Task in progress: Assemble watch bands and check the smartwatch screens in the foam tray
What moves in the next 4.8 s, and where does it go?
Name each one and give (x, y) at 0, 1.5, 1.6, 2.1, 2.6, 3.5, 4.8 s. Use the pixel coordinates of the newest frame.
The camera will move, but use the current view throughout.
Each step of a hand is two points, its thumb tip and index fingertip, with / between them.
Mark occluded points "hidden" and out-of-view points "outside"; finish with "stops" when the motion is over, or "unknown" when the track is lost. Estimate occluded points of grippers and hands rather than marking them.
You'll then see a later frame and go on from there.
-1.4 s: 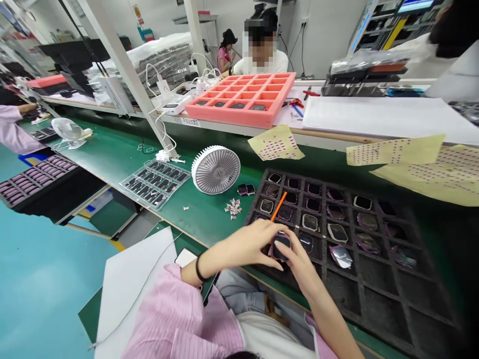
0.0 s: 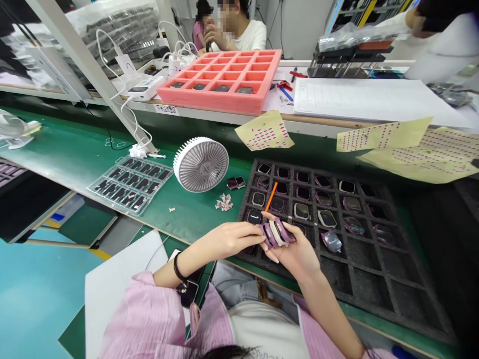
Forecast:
stack of purple and white smartwatch bodies: (276, 233) (285, 231) (288, 233) (291, 234) (293, 233) (286, 228) (290, 228)
left hand: (256, 242)/(265, 243) (263, 218)/(265, 222) (271, 223)/(275, 224) (281, 222)/(276, 223) (280, 226)/(287, 217) (268, 227)/(275, 211) (267, 209)/(266, 205)
right hand: (279, 222)/(261, 208) (287, 228)/(300, 202) (287, 231)/(307, 205) (291, 233)/(313, 208) (293, 233)/(315, 209) (294, 221)/(297, 203) (297, 218)/(281, 210)

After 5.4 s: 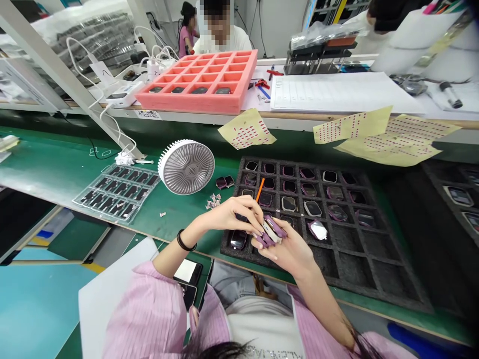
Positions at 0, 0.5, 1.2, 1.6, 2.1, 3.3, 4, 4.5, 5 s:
stack of purple and white smartwatch bodies: (270, 232) (256, 247) (258, 238) (266, 224) (273, 223) (269, 222) (266, 221) (268, 222) (270, 222)
left hand: (262, 234)/(265, 236) (254, 252)/(248, 239) (215, 205)/(216, 206) (246, 214)/(250, 208) (262, 216)/(264, 212) (215, 209)/(215, 208) (230, 204)/(233, 202) (262, 220)/(256, 217) (264, 214)/(261, 210)
right hand: (270, 218)/(261, 223) (256, 236)/(246, 241) (259, 227)/(249, 212) (267, 216)/(269, 195) (270, 220)/(282, 196) (270, 217)/(281, 196) (269, 216)/(275, 196) (266, 218)/(276, 196) unknown

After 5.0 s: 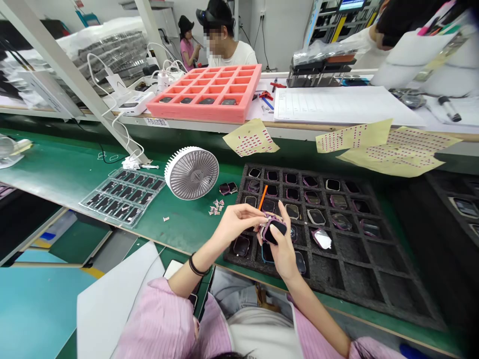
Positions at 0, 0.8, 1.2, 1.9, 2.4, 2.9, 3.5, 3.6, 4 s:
stack of purple and white smartwatch bodies: (274, 229) (278, 229) (285, 229) (300, 232) (301, 242) (297, 241) (303, 238) stops
left hand: (268, 221)/(264, 217) (268, 222)/(273, 217) (273, 239)/(268, 211) (291, 239)/(310, 220) (305, 254)/(313, 230) (300, 259)/(307, 229) (274, 227)/(274, 211) (273, 229)/(272, 213) (271, 230)/(271, 216)

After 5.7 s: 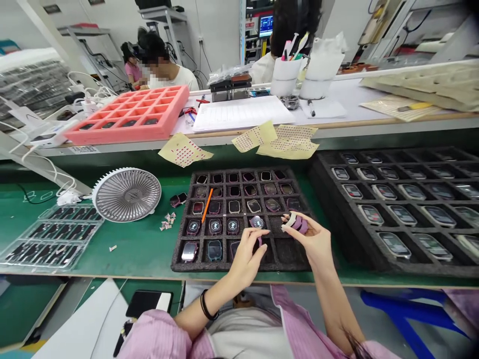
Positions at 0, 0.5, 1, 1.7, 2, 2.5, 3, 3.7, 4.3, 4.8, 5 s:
stack of purple and blue smartwatch bodies: hidden hidden hidden hidden hidden hidden hidden (212, 251) (190, 256) (187, 249) (185, 243)
left hand: (265, 246)/(271, 233) (269, 252)/(274, 240) (299, 242)/(307, 218) (312, 266)/(303, 236) (274, 234)/(271, 219) (221, 250)/(227, 242) (240, 259)/(242, 245) (212, 259)/(221, 244) (184, 260)/(200, 251) (189, 258)/(195, 237) (193, 253)/(193, 231)
right hand: (281, 228)/(289, 213) (285, 229)/(289, 213) (291, 225)/(284, 218) (296, 216)/(290, 212) (292, 223)/(284, 214) (275, 233)/(267, 225) (245, 258)/(233, 252) (234, 272)/(223, 267) (229, 273)/(217, 269) (209, 250)/(203, 239) (198, 242)/(193, 229)

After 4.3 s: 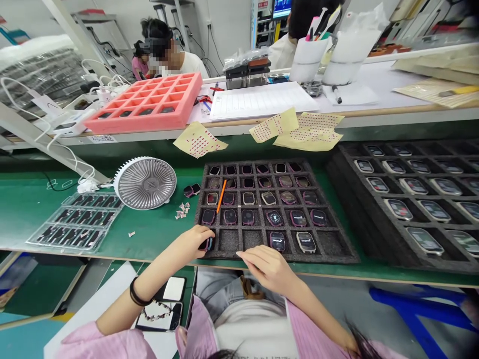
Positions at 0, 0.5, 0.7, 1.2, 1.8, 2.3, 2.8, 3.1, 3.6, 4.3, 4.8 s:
stack of purple and blue smartwatch bodies: (207, 243) (204, 236) (203, 230) (204, 231) (207, 234) (221, 230) (223, 225) (224, 223) (225, 225) (221, 234) (226, 225)
left hand: (201, 247)/(216, 239) (206, 245)/(212, 226) (212, 240)/(211, 220) (202, 229)/(211, 219) (212, 232)/(214, 219) (205, 231)/(205, 217) (188, 217)/(189, 219) (212, 221)/(210, 220) (210, 217)/(211, 222) (206, 224)/(220, 222) (180, 215)/(182, 214)
right hand: (248, 260)/(236, 256) (227, 238)/(221, 227) (216, 230)/(211, 218) (215, 230)/(203, 228) (222, 238)/(209, 226) (217, 228)/(214, 213) (222, 218)/(215, 208) (223, 218)/(223, 202) (224, 224)/(227, 202) (218, 230)/(225, 204) (225, 219)/(231, 195)

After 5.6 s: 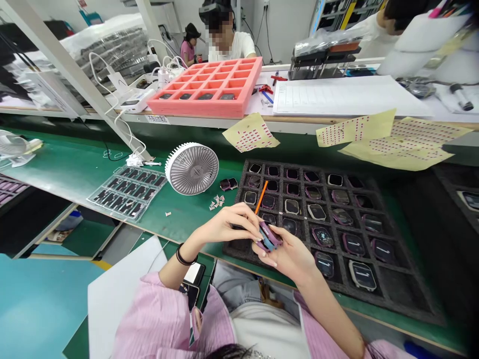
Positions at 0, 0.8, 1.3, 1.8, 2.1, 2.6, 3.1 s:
stack of purple and blue smartwatch bodies: (267, 237) (258, 247) (259, 238) (264, 230) (268, 224) (273, 226) (284, 227)
left hand: (258, 240)/(264, 241) (253, 253)/(245, 242) (225, 204)/(226, 205) (216, 205)/(218, 207) (245, 208)/(246, 207) (264, 221)/(268, 216) (270, 228)/(274, 213)
right hand: (268, 225)/(259, 228) (255, 237)/(244, 221) (256, 230)/(250, 214) (267, 221)/(261, 203) (270, 219)/(278, 198) (271, 223)/(286, 201) (281, 225)/(302, 202)

